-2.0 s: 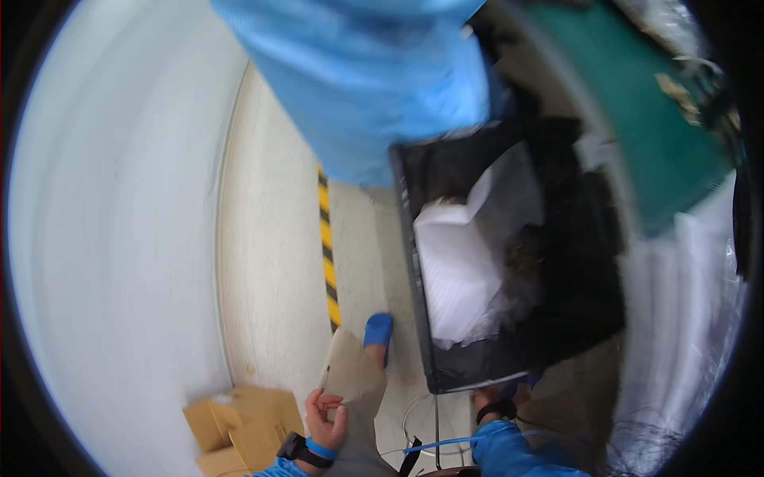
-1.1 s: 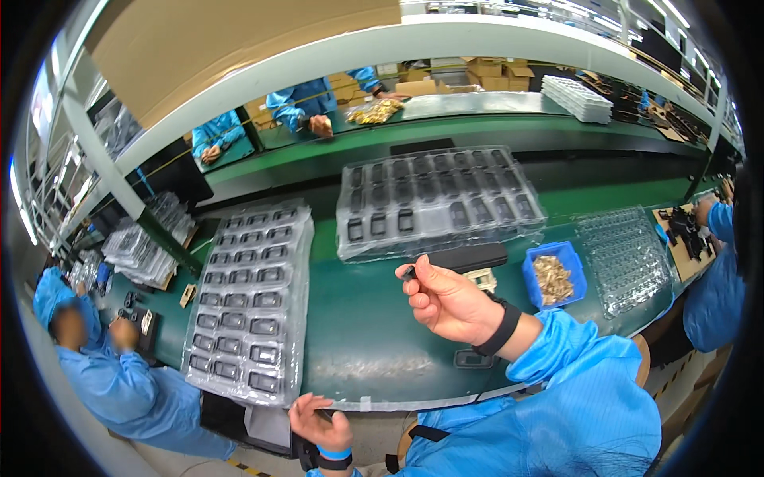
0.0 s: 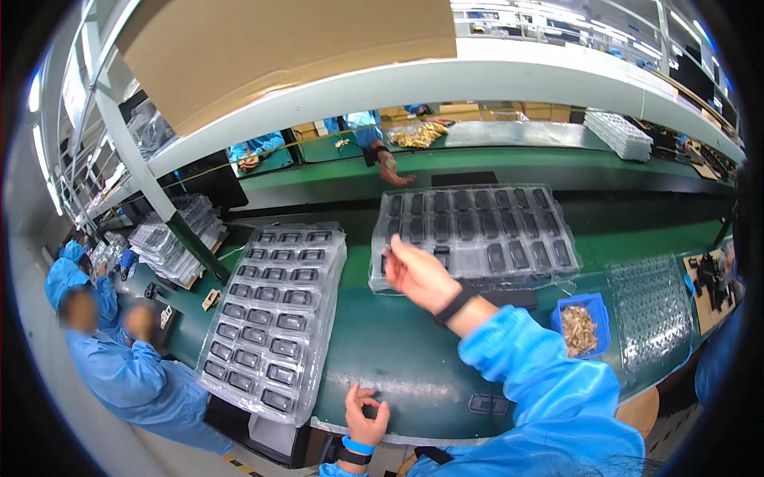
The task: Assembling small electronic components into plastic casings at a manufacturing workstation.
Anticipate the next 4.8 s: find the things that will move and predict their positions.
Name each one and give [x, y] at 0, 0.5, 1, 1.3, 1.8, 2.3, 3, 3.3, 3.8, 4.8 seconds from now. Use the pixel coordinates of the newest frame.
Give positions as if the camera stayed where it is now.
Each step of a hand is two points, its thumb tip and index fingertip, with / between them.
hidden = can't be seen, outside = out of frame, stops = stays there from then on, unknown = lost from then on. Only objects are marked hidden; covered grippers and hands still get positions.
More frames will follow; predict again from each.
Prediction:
thin black adhesive frame: hidden [368, 393] [353, 383] [344, 377] [330, 367] [338, 366] [342, 363] [348, 367] [486, 395] [511, 393]
left hand: [385, 405]/[354, 384] [389, 413]/[360, 395] [386, 411]/[358, 395] [375, 401]/[346, 386] [356, 390]/[327, 378] [360, 390]/[335, 378] [362, 388]/[338, 373] [369, 392]/[343, 376] [460, 403]/[468, 398] [465, 418]/[459, 377]
right hand: [398, 236]/[392, 248] [401, 167]/[400, 169] [389, 144]/[394, 149] [410, 209]/[361, 214] unknown

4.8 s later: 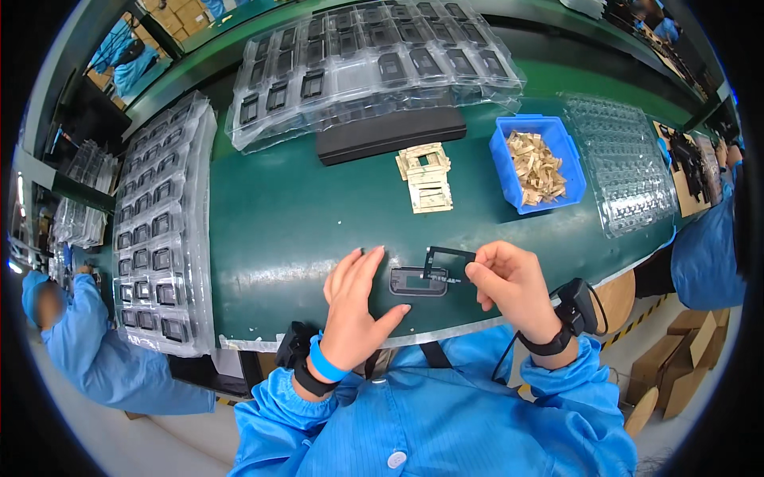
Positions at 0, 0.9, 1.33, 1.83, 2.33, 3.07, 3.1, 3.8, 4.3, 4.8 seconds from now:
black plastic casing: [418, 281] [414, 293] [412, 293] [412, 292] [413, 293] [412, 292] [413, 292] [412, 287] [398, 287] [400, 287]
thin black adhesive frame: [449, 265] [419, 286] [417, 288] [417, 288] [418, 289] [417, 290] [417, 290] [414, 287] [398, 287] [402, 288]
left hand: [394, 304]/[367, 246] [405, 313]/[391, 286] [404, 315]/[396, 300] [403, 313]/[397, 301] [404, 313]/[399, 301] [402, 312]/[399, 293] [402, 312]/[400, 293] [404, 308]/[389, 268] [421, 319]/[392, 294] [378, 275]/[377, 259]
right hand: [468, 266]/[472, 270] [435, 281]/[441, 285] [432, 284]/[440, 286] [435, 286]/[441, 285] [435, 288]/[442, 286] [435, 288]/[441, 287] [435, 288]/[441, 287] [437, 278]/[437, 279] [447, 269]/[444, 257] [410, 264]/[404, 255]

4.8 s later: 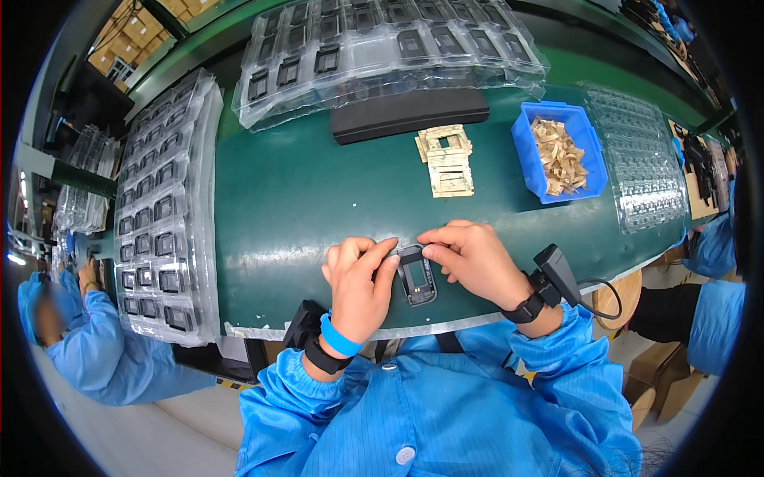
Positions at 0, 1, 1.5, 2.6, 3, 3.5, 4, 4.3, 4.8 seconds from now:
black plastic casing: [417, 275] [415, 279] [405, 282] [390, 283] [391, 281] [410, 282] [394, 286] [405, 285] [403, 285]
thin black adhesive frame: [417, 275] [415, 279] [405, 282] hidden hidden [410, 282] [394, 286] [405, 285] [403, 285]
left hand: [393, 261]/[392, 244] [391, 258]/[387, 244] [399, 308]/[411, 295] [404, 306]/[417, 292] [409, 308]/[415, 294] [401, 306]/[411, 296] [396, 305]/[399, 299] [394, 295]/[384, 273] [391, 278]/[384, 271]
right hand: [427, 250]/[420, 241] [426, 250]/[432, 251] [446, 280]/[442, 273] [403, 280]/[394, 273] [404, 276]/[394, 270] [455, 258]/[448, 256] [569, 144]/[566, 138] [502, 206]/[502, 199] [413, 277]/[424, 274]

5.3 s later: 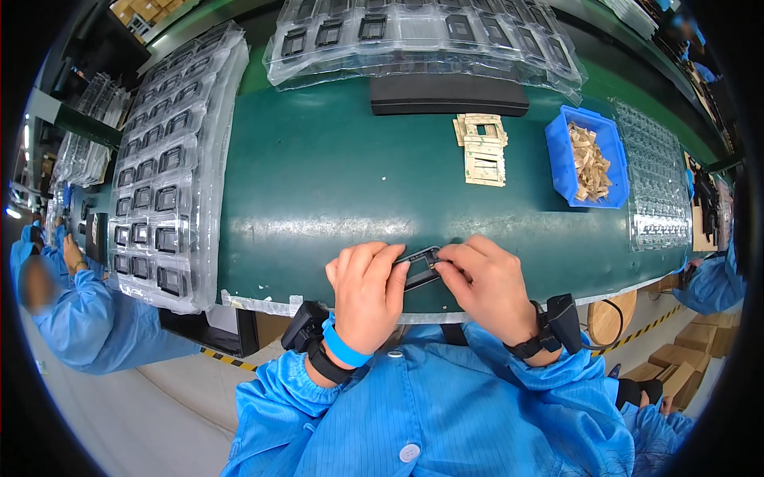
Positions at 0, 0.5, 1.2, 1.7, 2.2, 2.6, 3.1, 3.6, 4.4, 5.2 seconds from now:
black plastic casing: [417, 268] [417, 273] [417, 280] [421, 274] [407, 274] [425, 272] [410, 276] [424, 89] [415, 25] [415, 25]
black plastic casing: [460, 29] [460, 29] [460, 29] [460, 29] [460, 29] [460, 29] [460, 29] [460, 29] hidden [430, 231]
tan backing paper strip: hidden hidden [418, 267] [432, 275] hidden hidden hidden hidden hidden hidden
left hand: [408, 274]/[397, 250] [415, 297]/[401, 270] [421, 301]/[407, 280] [418, 299]/[395, 252] [392, 296]/[372, 241] [417, 272]/[412, 250] [399, 263]/[398, 261] [384, 259]/[369, 232] [411, 245]/[404, 246] [413, 228]/[430, 223]
right hand: [441, 268]/[444, 261] [423, 278]/[422, 262] [433, 259]/[439, 253] [457, 267]/[465, 261] [608, 144]/[610, 135] [440, 266]/[437, 252] [421, 269]/[420, 259] [455, 101]/[462, 107] [495, 33]/[505, 27] [445, 235]/[453, 234]

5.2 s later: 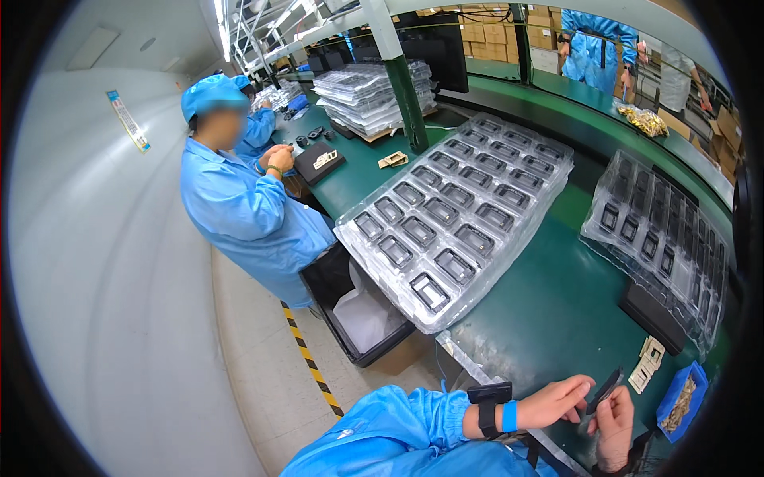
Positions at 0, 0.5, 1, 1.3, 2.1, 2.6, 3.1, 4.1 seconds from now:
black plastic casing: [604, 391] [587, 402] [587, 412] [588, 410] hidden hidden hidden [591, 411]
adhesive frame with tan backing: hidden [638, 373] [638, 373] [634, 373] [598, 390] [593, 398] [589, 408] [588, 412]
left hand: [585, 385]/[588, 389] [559, 394]/[564, 391] [555, 397]/[560, 395] [556, 396]/[562, 393] [565, 391]/[564, 391] [561, 401]/[555, 405] [557, 408]/[554, 407] [550, 415]/[551, 415]
right hand: [604, 399]/[604, 402] [610, 402]/[608, 403] [620, 389]/[625, 387] [621, 388]/[622, 385] [575, 403]/[579, 400] [568, 412]/[574, 410] [569, 417]/[575, 415] [560, 430]/[567, 427]

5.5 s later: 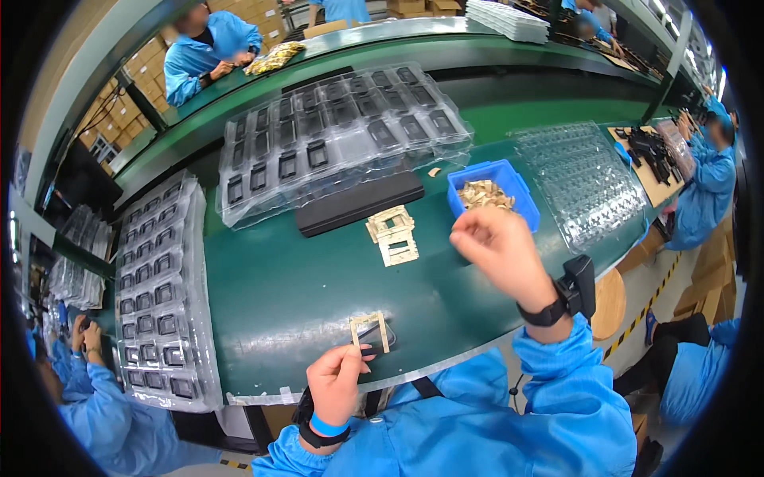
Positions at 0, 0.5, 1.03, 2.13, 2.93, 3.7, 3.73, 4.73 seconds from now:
adhesive frame with tan backing: [369, 333] [324, 323] [332, 324] [373, 331] [448, 284] [450, 294] [450, 294] [494, 258]
tan backing paper piece: hidden hidden hidden hidden [373, 323] [459, 196] [458, 196] hidden
left hand: [349, 346]/[362, 347] [314, 341]/[326, 340] [319, 341]/[331, 339] [376, 347]/[377, 342] [369, 335]/[373, 334] [459, 199]/[456, 204] [458, 199]/[455, 201] outside
right hand: [456, 234]/[459, 232] [427, 172]/[430, 178] [434, 168]/[435, 172] [397, 343]/[389, 329] [462, 289]/[461, 283] [466, 296]/[465, 291] [466, 296]/[465, 291] [513, 259]/[508, 252]

